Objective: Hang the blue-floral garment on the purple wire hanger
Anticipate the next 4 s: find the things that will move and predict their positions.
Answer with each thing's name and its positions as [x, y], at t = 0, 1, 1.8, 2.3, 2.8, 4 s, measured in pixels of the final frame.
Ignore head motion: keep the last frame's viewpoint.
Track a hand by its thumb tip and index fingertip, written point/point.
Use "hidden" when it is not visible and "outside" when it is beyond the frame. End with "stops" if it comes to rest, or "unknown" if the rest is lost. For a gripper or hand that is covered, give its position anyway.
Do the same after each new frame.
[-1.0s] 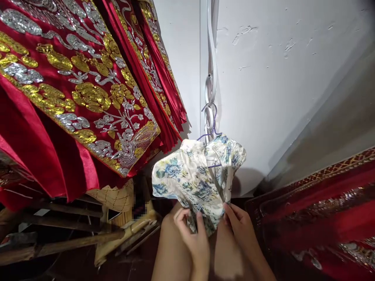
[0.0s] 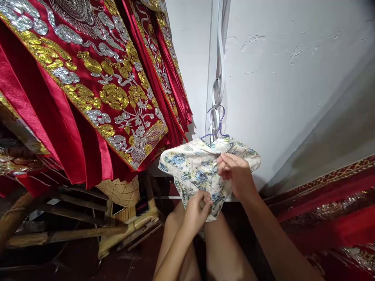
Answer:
blue-floral white garment: [205, 173] [217, 181] [219, 195] [234, 235] [197, 193] [221, 187]
purple wire hanger: [214, 142] [214, 142] [214, 142] [214, 142] [214, 142] [225, 138]
right hand: [221, 152]/[218, 162] [235, 200]/[237, 216] [238, 201]/[229, 201] [244, 216]/[244, 216] [221, 162]/[224, 166] [261, 164]/[258, 158]

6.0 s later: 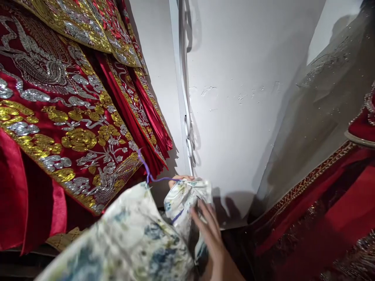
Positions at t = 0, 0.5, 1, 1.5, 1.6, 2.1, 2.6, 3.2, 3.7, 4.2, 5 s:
blue-floral white garment: [144, 238] [182, 216] [183, 213] [177, 204] [176, 202] [184, 204] [187, 212] [197, 206] [215, 245] [198, 266] [179, 228]
right hand: [188, 262]/[199, 208] [221, 244]/[221, 238] [203, 234]/[208, 254] [189, 247]/[187, 264] [191, 241]/[189, 259] [193, 174]/[190, 182] [188, 184]/[187, 192] [206, 229]/[208, 246] [239, 230]/[237, 233] [199, 248]/[192, 251] [209, 187]/[211, 189]

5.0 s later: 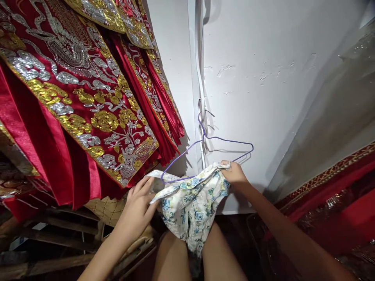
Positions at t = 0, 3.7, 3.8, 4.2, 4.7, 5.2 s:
blue-floral white garment: [192, 205] [188, 194] [187, 196] [185, 197] [196, 186] [191, 188]
right hand: [221, 171]/[223, 173] [212, 213]/[213, 207] [209, 207]/[214, 209] [210, 207]/[216, 224] [205, 201]/[204, 213] [205, 162]/[204, 173]

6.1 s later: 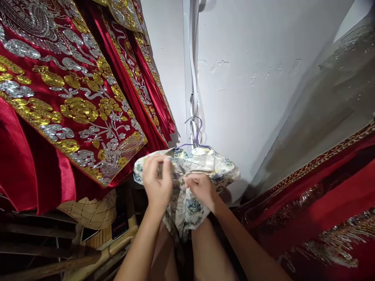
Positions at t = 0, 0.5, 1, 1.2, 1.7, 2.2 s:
blue-floral white garment: [185, 183] [195, 192] [201, 214] [206, 233] [203, 247] [188, 202]
left hand: [167, 159]/[169, 161] [160, 193]/[160, 195] [216, 206]/[219, 215] [205, 204]/[207, 207] [188, 243]/[183, 241] [142, 183]/[141, 189]
right hand: [185, 180]/[187, 191] [208, 202]/[210, 216] unknown

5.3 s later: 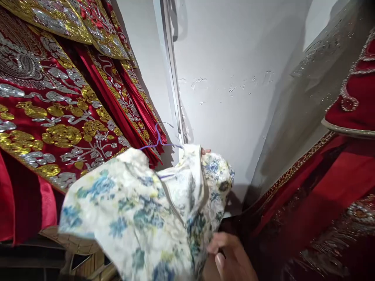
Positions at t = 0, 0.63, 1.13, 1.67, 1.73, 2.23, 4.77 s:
blue-floral white garment: [155, 215] [164, 218] [173, 199] [167, 195] [169, 192] [173, 190] [198, 257]
right hand: [209, 247]/[211, 233] [193, 226]/[197, 241] [192, 219]/[198, 236] [184, 236]/[182, 251] [184, 227]/[181, 239] [177, 176]/[172, 181] [198, 250]/[209, 247]

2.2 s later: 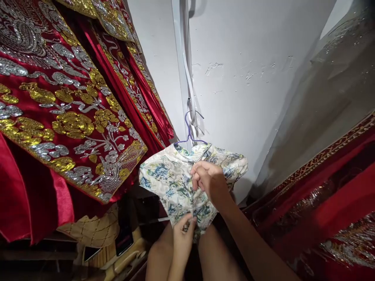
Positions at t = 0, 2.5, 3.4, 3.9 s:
blue-floral white garment: [187, 183] [221, 250] [202, 203] [200, 208]
purple wire hanger: [190, 141] [190, 141] [190, 141] [211, 153]
left hand: [197, 215]/[196, 215] [189, 267]/[192, 251] [153, 184]/[151, 199] [176, 158]/[177, 159]
right hand: [196, 169]/[191, 175] [230, 246]/[238, 241] [231, 167]/[246, 170] [231, 176]/[225, 170]

